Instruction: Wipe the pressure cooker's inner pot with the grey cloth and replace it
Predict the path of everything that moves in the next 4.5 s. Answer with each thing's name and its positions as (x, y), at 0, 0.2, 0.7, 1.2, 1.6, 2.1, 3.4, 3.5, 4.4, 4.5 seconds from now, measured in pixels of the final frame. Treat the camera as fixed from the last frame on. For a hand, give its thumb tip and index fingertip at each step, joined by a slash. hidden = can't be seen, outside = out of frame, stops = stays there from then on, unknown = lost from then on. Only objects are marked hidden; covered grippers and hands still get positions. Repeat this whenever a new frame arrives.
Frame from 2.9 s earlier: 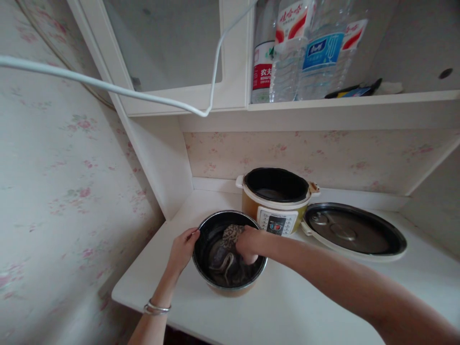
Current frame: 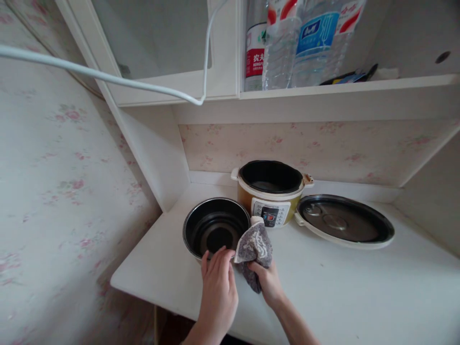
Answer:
black and gold inner pot: (216, 233) (215, 232) (217, 230) (215, 231) (215, 232) (214, 232) (212, 228) (212, 228) (209, 225) (209, 225)
grey patterned cloth: (254, 252) (255, 257) (252, 255) (250, 251) (248, 249) (251, 250) (245, 244) (245, 244) (242, 242) (241, 243)
left hand: (227, 266)/(234, 253) (242, 266)/(247, 246) (192, 238)/(203, 232) (185, 253)/(204, 244) (190, 265)/(210, 250) (212, 274)/(231, 249) (190, 243)/(196, 228) (187, 243)/(194, 231) (199, 248)/(204, 236) (187, 238)/(192, 227)
right hand: (249, 265)/(248, 253) (243, 276)/(243, 255) (249, 271)/(247, 252) (254, 255)/(250, 241) (251, 241)/(255, 232) (255, 245)/(260, 236) (247, 237)/(249, 228) stops

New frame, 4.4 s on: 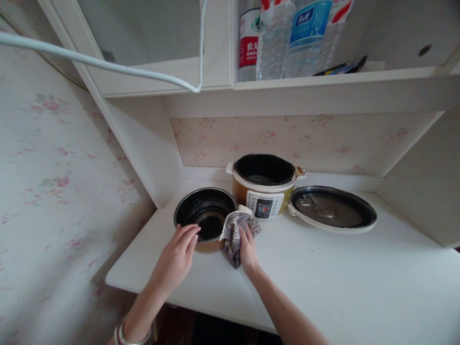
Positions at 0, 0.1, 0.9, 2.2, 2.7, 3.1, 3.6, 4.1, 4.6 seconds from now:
grey patterned cloth: (238, 234) (238, 234) (235, 233) (233, 233) (232, 238) (233, 240) (269, 246) (264, 246) (240, 192)
left hand: (196, 241)/(201, 229) (183, 232)/(188, 221) (214, 247)/(215, 233) (171, 229)/(178, 225) (212, 234)/(215, 230) (210, 231)/(212, 227) (257, 281)/(260, 289) (253, 233)/(258, 229) (242, 186)/(236, 178)
right hand: (240, 227)/(243, 220) (240, 226)/(242, 220) (236, 227)/(240, 220) (232, 227)/(236, 220) (223, 240)/(228, 228) (226, 249)/(225, 234) (281, 240)/(274, 237) (281, 256)/(271, 248) (308, 260)/(294, 255)

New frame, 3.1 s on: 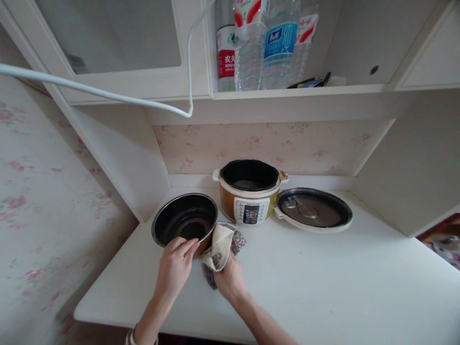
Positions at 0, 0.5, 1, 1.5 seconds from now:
grey patterned cloth: (221, 251) (257, 254) (251, 255) (225, 201)
left hand: (197, 244)/(199, 240) (246, 294)/(250, 301) (240, 243)/(245, 237) (227, 195)/(221, 187)
right hand: (214, 261)/(213, 245) (268, 246)/(261, 244) (268, 264)/(259, 257) (295, 264)/(283, 259)

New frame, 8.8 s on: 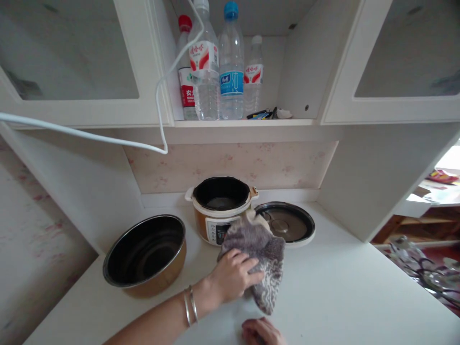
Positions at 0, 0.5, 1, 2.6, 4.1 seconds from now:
black and gold inner pot: (146, 255) (146, 255) (146, 255) (144, 199) (223, 195)
grey patterned cloth: (255, 257) (226, 293) (216, 282) (213, 291) (213, 291)
left hand: (251, 281)/(266, 277) (212, 331)/(221, 277) (217, 330)/(217, 289) (111, 213)/(111, 190) (202, 194)/(201, 187)

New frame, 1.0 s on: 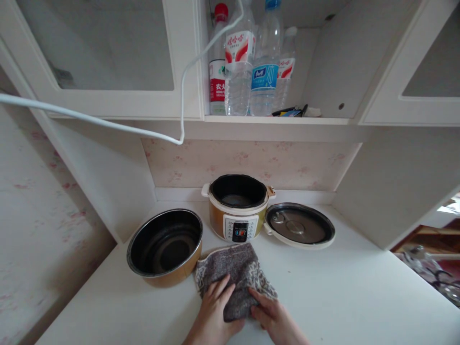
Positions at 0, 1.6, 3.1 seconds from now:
black and gold inner pot: (166, 246) (174, 193) (240, 192)
left hand: (237, 325)/(234, 285) (150, 205)/(146, 182) (221, 191)/(219, 183)

